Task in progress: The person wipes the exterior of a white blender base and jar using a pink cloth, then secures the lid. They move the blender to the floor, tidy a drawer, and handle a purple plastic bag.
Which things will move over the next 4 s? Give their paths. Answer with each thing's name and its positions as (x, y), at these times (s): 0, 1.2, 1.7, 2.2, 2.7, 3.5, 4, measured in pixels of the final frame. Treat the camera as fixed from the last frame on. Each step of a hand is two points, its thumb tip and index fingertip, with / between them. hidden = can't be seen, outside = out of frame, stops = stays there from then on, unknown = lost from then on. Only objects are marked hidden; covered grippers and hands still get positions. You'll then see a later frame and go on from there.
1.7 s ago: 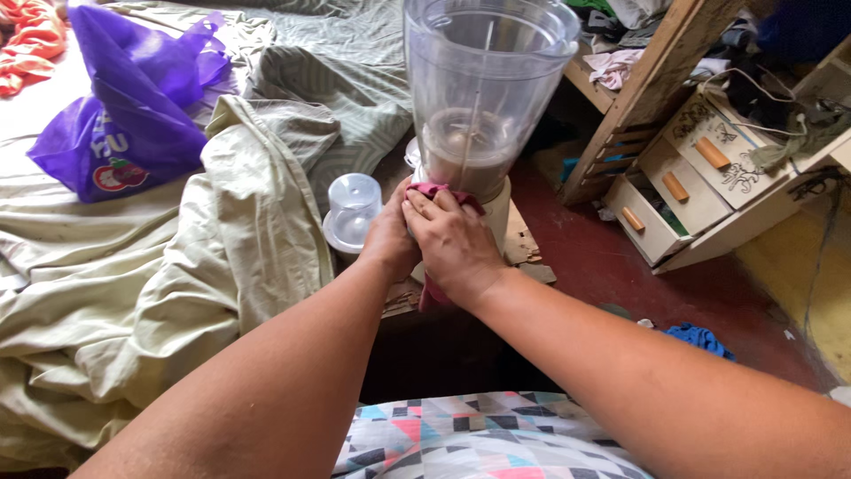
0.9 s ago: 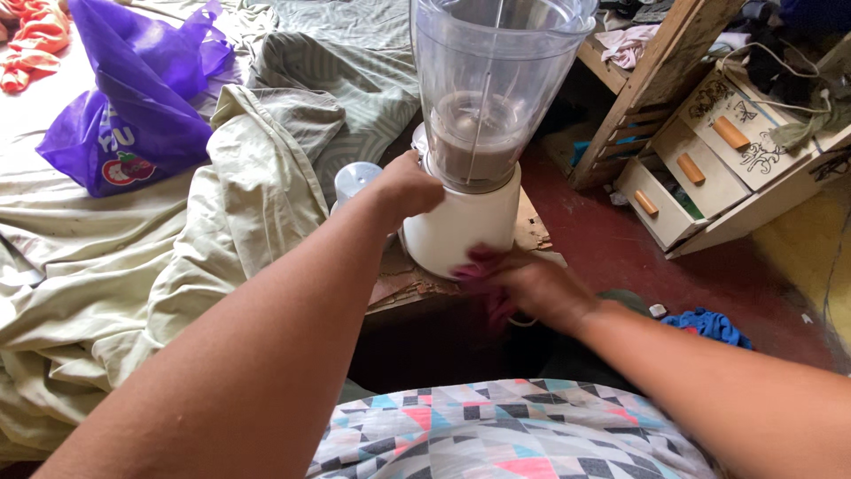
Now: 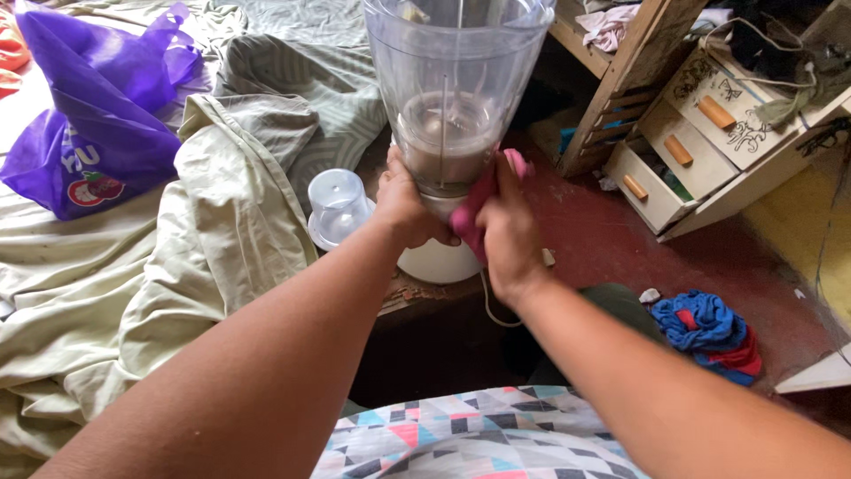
pink cloth: (476, 210) (517, 230) (501, 205) (498, 237) (492, 231) (491, 236) (499, 247)
left hand: (474, 223)/(394, 150) (459, 237)/(409, 139) (439, 235)/(382, 162) (479, 220)/(392, 159) (456, 224)/(415, 142) (469, 216)/(415, 129) (475, 221)/(405, 137)
right hand: (494, 196)/(489, 179) (516, 207)/(484, 154) (505, 139)/(467, 112) (505, 179)/(487, 177) (501, 132)/(476, 131) (509, 177)/(500, 156) (506, 169)/(490, 186)

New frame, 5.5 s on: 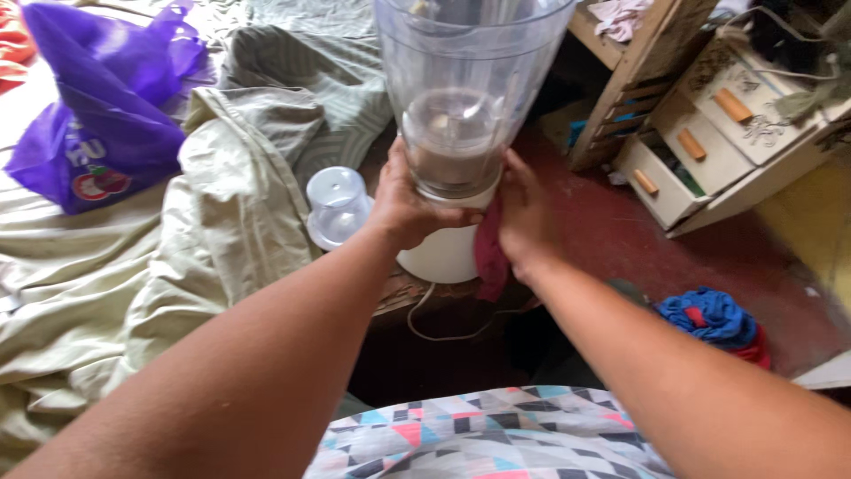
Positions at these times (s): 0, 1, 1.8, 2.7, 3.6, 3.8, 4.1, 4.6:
pink cloth: (491, 246) (500, 244) (502, 255) (486, 253) (520, 209) (484, 222) (507, 216) (519, 215)
left hand: (480, 221)/(407, 127) (481, 225)/(413, 134) (478, 225)/(403, 132) (483, 210)/(412, 127) (459, 246)/(384, 166) (442, 239)/(394, 125) (458, 231)/(410, 134) (492, 227)/(395, 157)
right hand: (507, 166)/(500, 142) (506, 142)/(490, 161) (505, 178)/(489, 190) (515, 169)/(491, 172) (522, 158)/(492, 137) (480, 212)/(500, 139) (513, 162)/(495, 141) (498, 125)/(495, 112)

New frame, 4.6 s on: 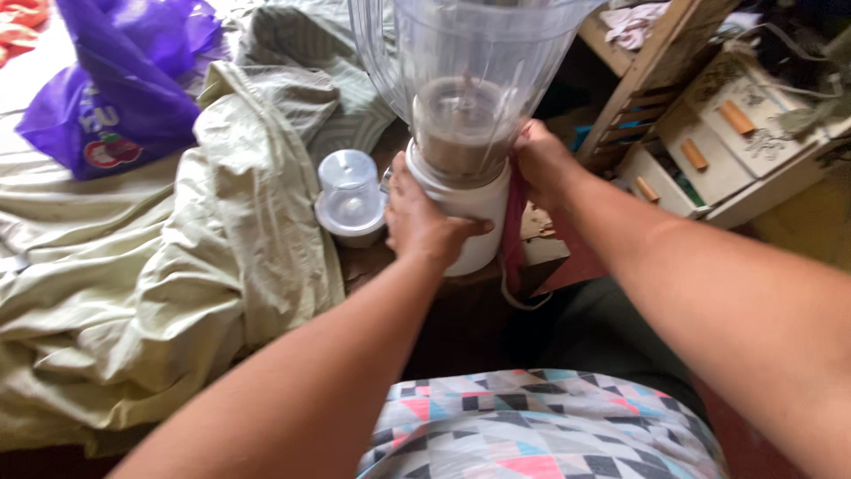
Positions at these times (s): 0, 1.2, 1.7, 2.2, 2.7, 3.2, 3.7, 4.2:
pink cloth: (515, 220) (474, 208) (447, 247) (412, 264) (406, 271) (466, 283) (489, 269) (474, 240)
left hand: (489, 230)/(395, 156) (467, 235)/(400, 125) (400, 225)/(404, 147) (401, 220)/(408, 150) (416, 231)/(408, 158) (398, 221)/(409, 161) (406, 229)/(400, 153) (405, 234)/(396, 152)
right hand: (498, 129)/(495, 116) (466, 227)/(499, 180) (465, 256)/(462, 245) (414, 265)/(414, 252) (405, 260)/(405, 248) (487, 264)/(496, 251) (496, 247)/(497, 241) (471, 224)/(496, 186)

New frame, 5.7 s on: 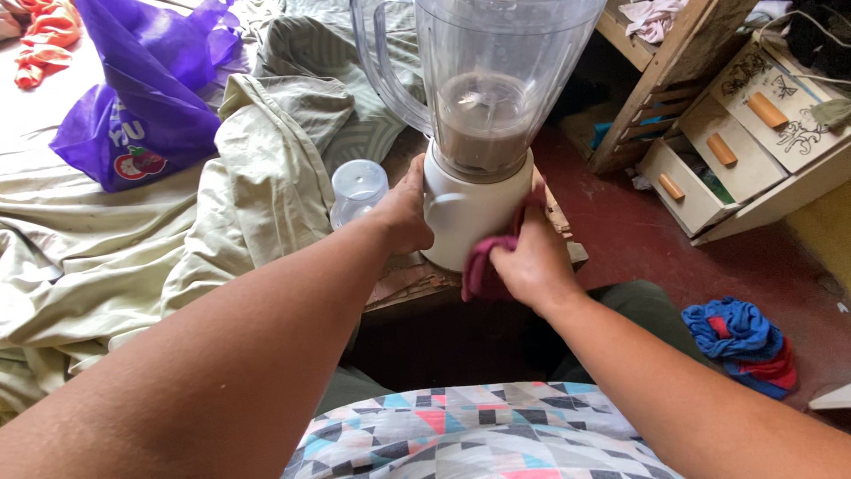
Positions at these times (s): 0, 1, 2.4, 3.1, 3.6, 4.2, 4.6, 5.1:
pink cloth: (488, 262) (511, 223) (491, 242) (471, 269) (462, 243) (393, 208) (400, 230) (404, 245)
left hand: (427, 236)/(420, 148) (430, 237)/(419, 154) (429, 243)/(417, 153) (483, 248)/(413, 165) (445, 250)/(471, 284) (336, 185)/(365, 170) (452, 176)/(417, 182) (463, 179)/(437, 217)
right hand: (494, 241)/(518, 199) (513, 185)/(503, 156) (476, 219)/(490, 150) (472, 245)/(497, 246) (466, 231)/(476, 218) (507, 188)/(545, 150) (472, 187)/(474, 145) (476, 183)/(477, 146)

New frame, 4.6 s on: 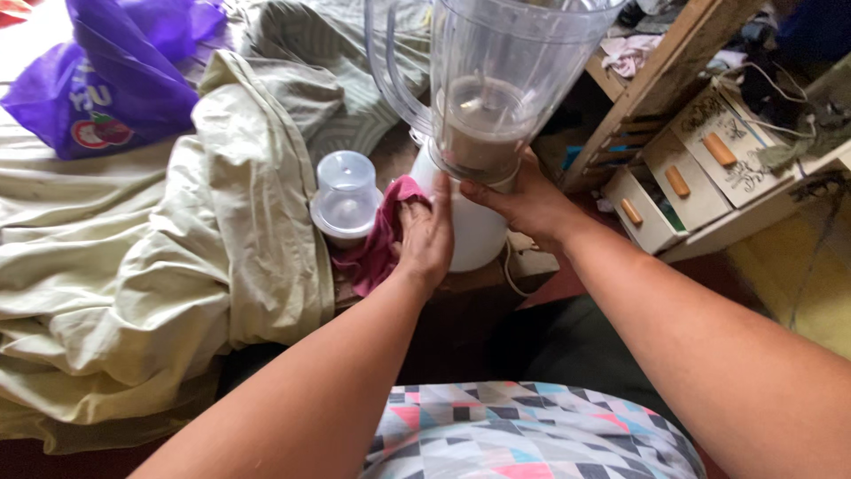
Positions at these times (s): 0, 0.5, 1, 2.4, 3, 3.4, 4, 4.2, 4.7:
pink cloth: (383, 233) (385, 249) (376, 250) (382, 234) (391, 236) (380, 260) (419, 279) (427, 278) (385, 263)
left hand: (440, 181)/(403, 186) (451, 185)/(420, 223) (442, 187)/(428, 222) (488, 191)/(423, 178) (473, 159)/(428, 181) (406, 168)/(421, 180) (394, 174)/(399, 197) (395, 175)/(400, 198) (424, 205)/(427, 233)
right hand: (461, 192)/(465, 152) (464, 189)/(467, 154) (459, 191)/(460, 157) (465, 188)/(473, 157) (460, 188)/(473, 144) (465, 192)/(467, 162) (442, 181)/(492, 150) (443, 186)/(488, 156) (485, 196)/(475, 152)

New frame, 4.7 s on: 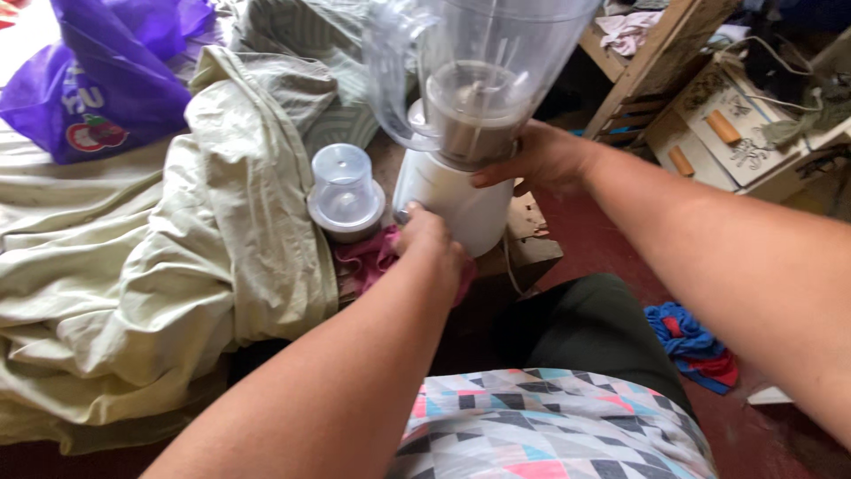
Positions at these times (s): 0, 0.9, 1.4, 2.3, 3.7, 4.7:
pink cloth: (383, 257) (413, 224) (502, 186) (428, 123) (441, 250) (422, 219)
left hand: (419, 196)/(424, 224) (377, 165)/(388, 151) (368, 128)/(345, 107) (393, 41)/(397, 7) (393, 29)/outside (389, 31)/(396, 2)
right hand: (480, 185)/(468, 139) (438, 272)/(419, 225) (529, 101)/(496, 105) (448, 32)/(448, 4) (408, 171)/(401, 157) (411, 170)/(415, 143)

